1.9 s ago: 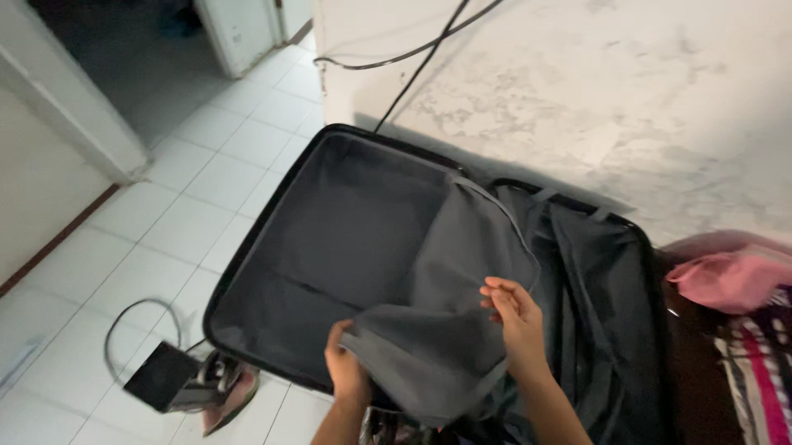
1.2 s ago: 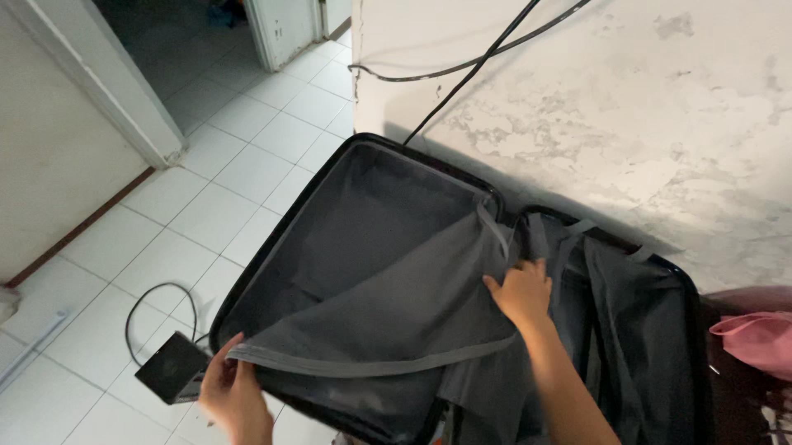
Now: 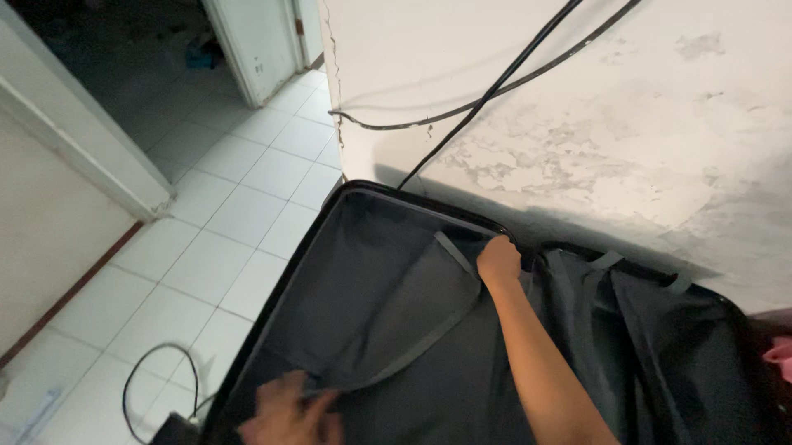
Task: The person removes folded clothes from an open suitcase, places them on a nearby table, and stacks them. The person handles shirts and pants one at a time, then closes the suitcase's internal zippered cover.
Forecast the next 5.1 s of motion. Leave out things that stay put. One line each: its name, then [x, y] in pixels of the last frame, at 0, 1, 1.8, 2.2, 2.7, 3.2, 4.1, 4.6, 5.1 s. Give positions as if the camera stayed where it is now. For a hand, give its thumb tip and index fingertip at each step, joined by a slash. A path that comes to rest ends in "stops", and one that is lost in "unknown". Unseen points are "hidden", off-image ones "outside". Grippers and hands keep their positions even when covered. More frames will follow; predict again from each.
gray zippered suitcase cover: [415, 352] [392, 321] [382, 305] [384, 301] [377, 304] [355, 319] [379, 321] [401, 339] [407, 346]
left hand: [327, 429]/[337, 390] [283, 324]/[278, 301] [273, 296]/[282, 284] [275, 293]/[284, 283] [285, 285]/[295, 277] [282, 285]/[289, 272] [247, 360]/[244, 364] [245, 384]/[252, 384] [241, 392]/[247, 389]
right hand: [485, 250]/[500, 246] [488, 235]/[486, 246] [372, 197]/[379, 205] [347, 199]/[351, 199] [320, 271]/[327, 269] [290, 341]/[298, 337] [269, 369]/[268, 362] [272, 400]/[269, 399] [271, 411]/[263, 409]

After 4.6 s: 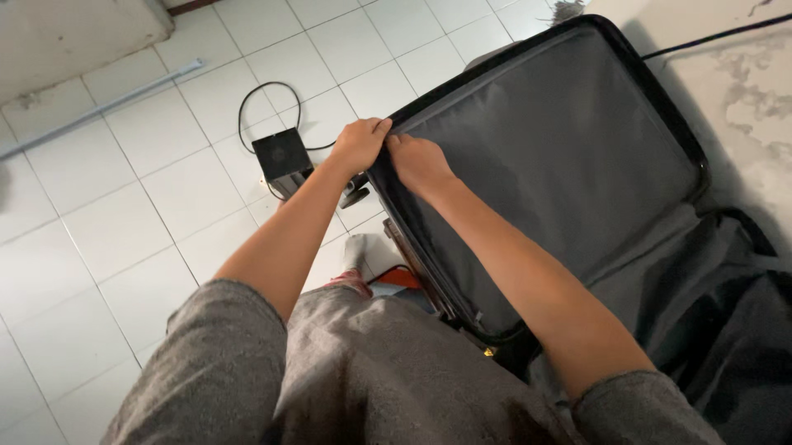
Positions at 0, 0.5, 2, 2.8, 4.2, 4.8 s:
gray zippered suitcase cover: [544, 173] [541, 180] [534, 195] [546, 196] [531, 231] [531, 231]
left hand: [388, 120]/[385, 130] [385, 122]/[381, 130] [387, 128]/[380, 139] [394, 124]/[388, 127] outside/[603, 441] outside
right hand: [398, 148]/[395, 147] [393, 155]/[388, 150] [393, 195]/[383, 188] [476, 297]/[477, 297] outside outside

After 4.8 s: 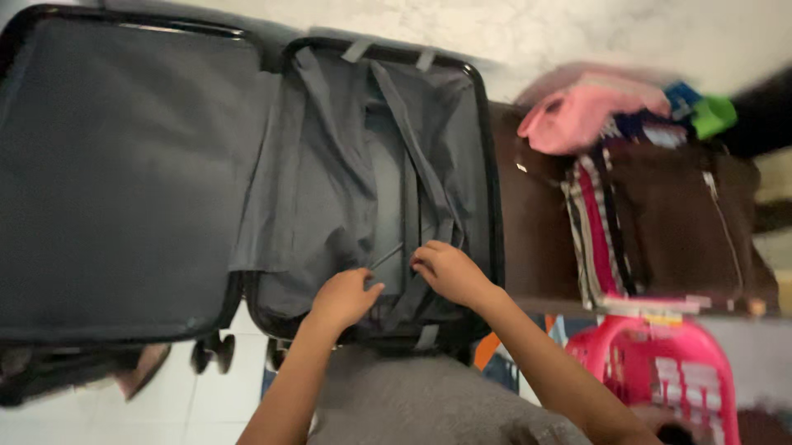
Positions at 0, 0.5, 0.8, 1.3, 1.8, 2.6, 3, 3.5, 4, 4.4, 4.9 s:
gray elastic strap with buckle: [427, 336] [427, 336] [427, 336] [427, 336] [427, 336] [427, 336] [427, 336] [427, 336] [363, 354] [326, 365] [323, 329]
gray elastic strap with buckle: [390, 58] [390, 58] [390, 58] [390, 58] [390, 58] [390, 58] [390, 58] [390, 58] [422, 66] [428, 77] [418, 75]
left hand: [380, 285]/[367, 274] [352, 282]/[354, 270] [381, 263]/[379, 253] [384, 295]/[374, 286] [409, 289]/[396, 292] [378, 282]/[373, 283] [376, 284]/[362, 287] [351, 303]/[336, 295] [324, 335]/[327, 331] [284, 377]/[289, 359] [273, 332]/[270, 302]
right hand: [417, 267]/[416, 261] [436, 249]/[421, 247] [411, 281]/[393, 278] [390, 165]/[380, 165] [368, 97]/[366, 98] [370, 142]/[375, 149] [362, 203]/[376, 210] [368, 199]/[379, 205] [429, 57]/[439, 57] [434, 60]/[440, 65] [428, 88]/[425, 80]

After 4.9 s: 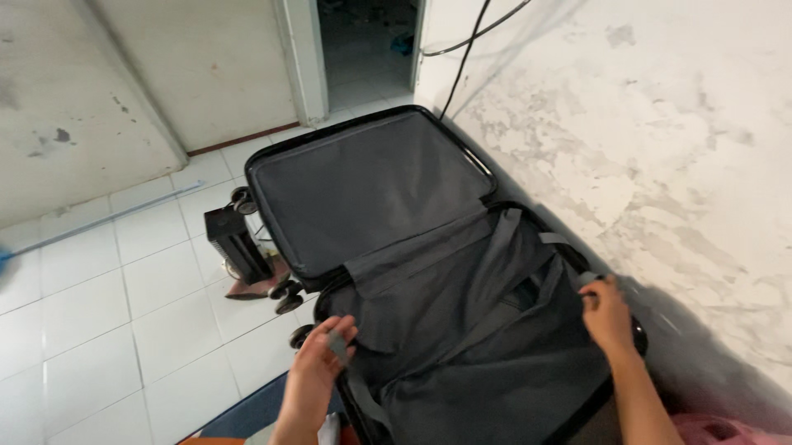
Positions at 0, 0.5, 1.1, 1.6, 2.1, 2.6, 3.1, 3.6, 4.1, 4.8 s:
gray elastic strap with buckle: [343, 356] [399, 380] [413, 398] [437, 367] [465, 356] [462, 332] [490, 329] [480, 326] [492, 332] [507, 342]
gray elastic strap with buckle: [584, 282] [607, 300] [574, 289] [558, 295] [535, 287] [539, 292] [544, 289] [539, 288] [546, 303] [552, 325]
left hand: [321, 326]/[338, 313] [447, 416]/[454, 405] [440, 407]/[420, 382] [456, 371]/[464, 358] [477, 358]/[476, 350] [471, 329]/[473, 326] [500, 330]/[497, 325] [493, 330]/[491, 316] [509, 334]/[501, 324] [524, 349]/[513, 336]
right hand: [584, 296]/[587, 289] [599, 304]/[608, 326] [564, 311]/[567, 302] [535, 312]/[556, 291] [512, 293]/[519, 294] [539, 299]/[534, 288] [536, 293]/[539, 291] [516, 280]/[520, 283] [542, 307]/[544, 310] [549, 326]/[544, 330]

